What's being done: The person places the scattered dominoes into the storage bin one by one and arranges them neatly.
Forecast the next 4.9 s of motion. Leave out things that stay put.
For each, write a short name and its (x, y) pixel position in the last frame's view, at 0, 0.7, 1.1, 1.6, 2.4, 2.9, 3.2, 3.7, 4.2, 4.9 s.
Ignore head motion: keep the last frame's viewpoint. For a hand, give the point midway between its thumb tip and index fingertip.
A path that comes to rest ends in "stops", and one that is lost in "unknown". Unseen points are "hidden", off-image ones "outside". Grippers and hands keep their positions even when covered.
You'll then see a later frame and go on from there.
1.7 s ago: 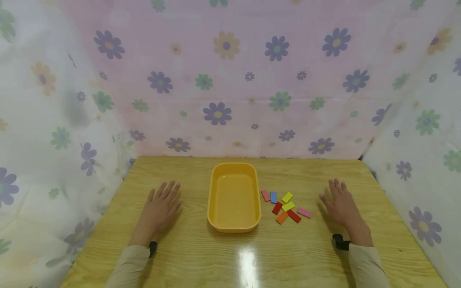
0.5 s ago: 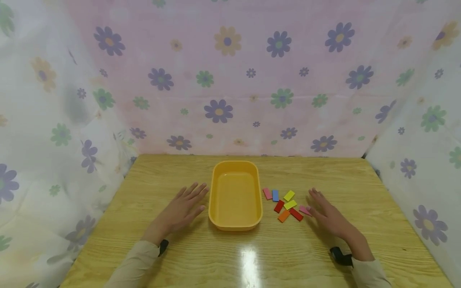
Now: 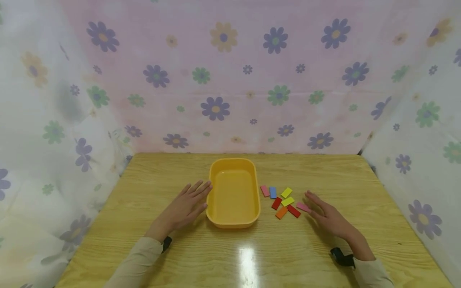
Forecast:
pink domino: (303, 206) (303, 206) (303, 206) (304, 206) (306, 197) (301, 197) (299, 196) (293, 195) (282, 195) (270, 190)
right hand: (302, 202) (301, 205) (302, 207) (301, 207) (303, 200) (298, 199) (296, 198) (289, 195) (278, 194) (266, 189)

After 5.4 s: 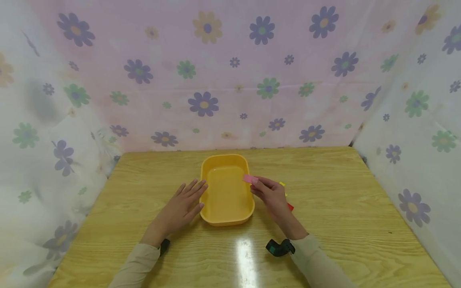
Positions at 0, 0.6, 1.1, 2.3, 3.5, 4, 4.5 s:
pink domino: (251, 179) (239, 170) (227, 160) (219, 162) (218, 172) stops
right hand: (249, 179) (238, 170) (225, 160) (217, 162) (217, 171) stops

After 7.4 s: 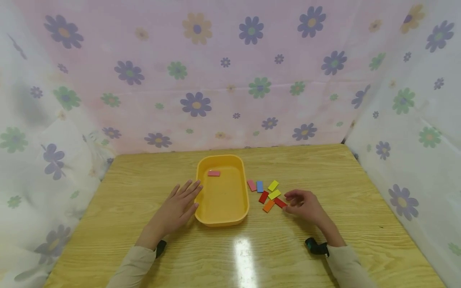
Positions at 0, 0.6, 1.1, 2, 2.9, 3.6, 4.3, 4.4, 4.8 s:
red domino: (280, 203) (281, 202) (283, 197) (278, 190) (256, 188) (241, 185) (227, 180) (225, 178) (215, 166)
right hand: (280, 203) (278, 204) (280, 200) (274, 192) (252, 188) (238, 185) (225, 179) (222, 176) (213, 166)

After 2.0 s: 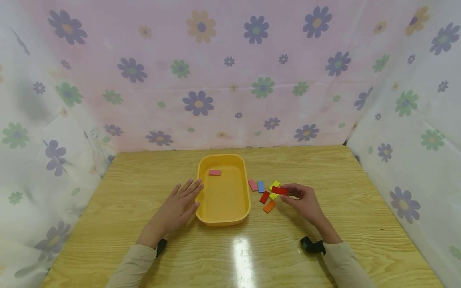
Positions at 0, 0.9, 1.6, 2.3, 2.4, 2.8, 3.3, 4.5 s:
red domino: (279, 190) (257, 188) (243, 185) (228, 180) (226, 178) (217, 166) (214, 171) (215, 177)
right hand: (276, 193) (254, 188) (239, 185) (226, 178) (224, 176) (215, 166) (211, 169) (213, 179)

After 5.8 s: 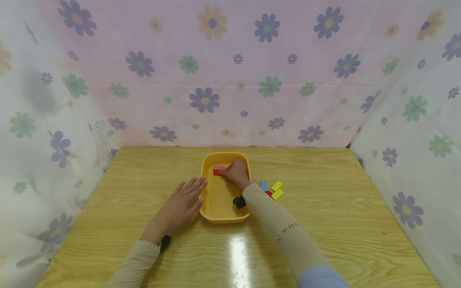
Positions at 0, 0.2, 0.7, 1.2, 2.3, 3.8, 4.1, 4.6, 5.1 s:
orange domino: hidden hidden hidden (271, 206) (271, 206) (264, 202) (257, 200) (241, 193) (225, 179)
right hand: (217, 174) (217, 174) (219, 174) (229, 163) (275, 205) (262, 204) (256, 201) (242, 193) (225, 176)

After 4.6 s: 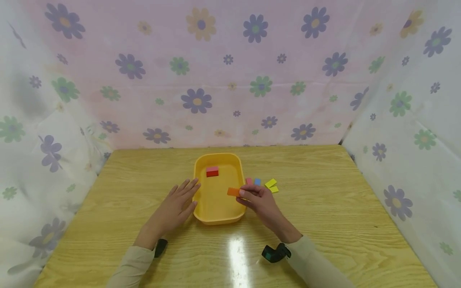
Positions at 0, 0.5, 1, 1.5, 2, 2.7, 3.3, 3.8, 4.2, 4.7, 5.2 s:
orange domino: (235, 192) (219, 178) (213, 172) (213, 181) stops
right hand: (235, 191) (219, 176) (209, 169) (211, 179) (213, 179) (213, 177) (212, 178) (215, 179) (216, 180) (218, 161) (257, 169)

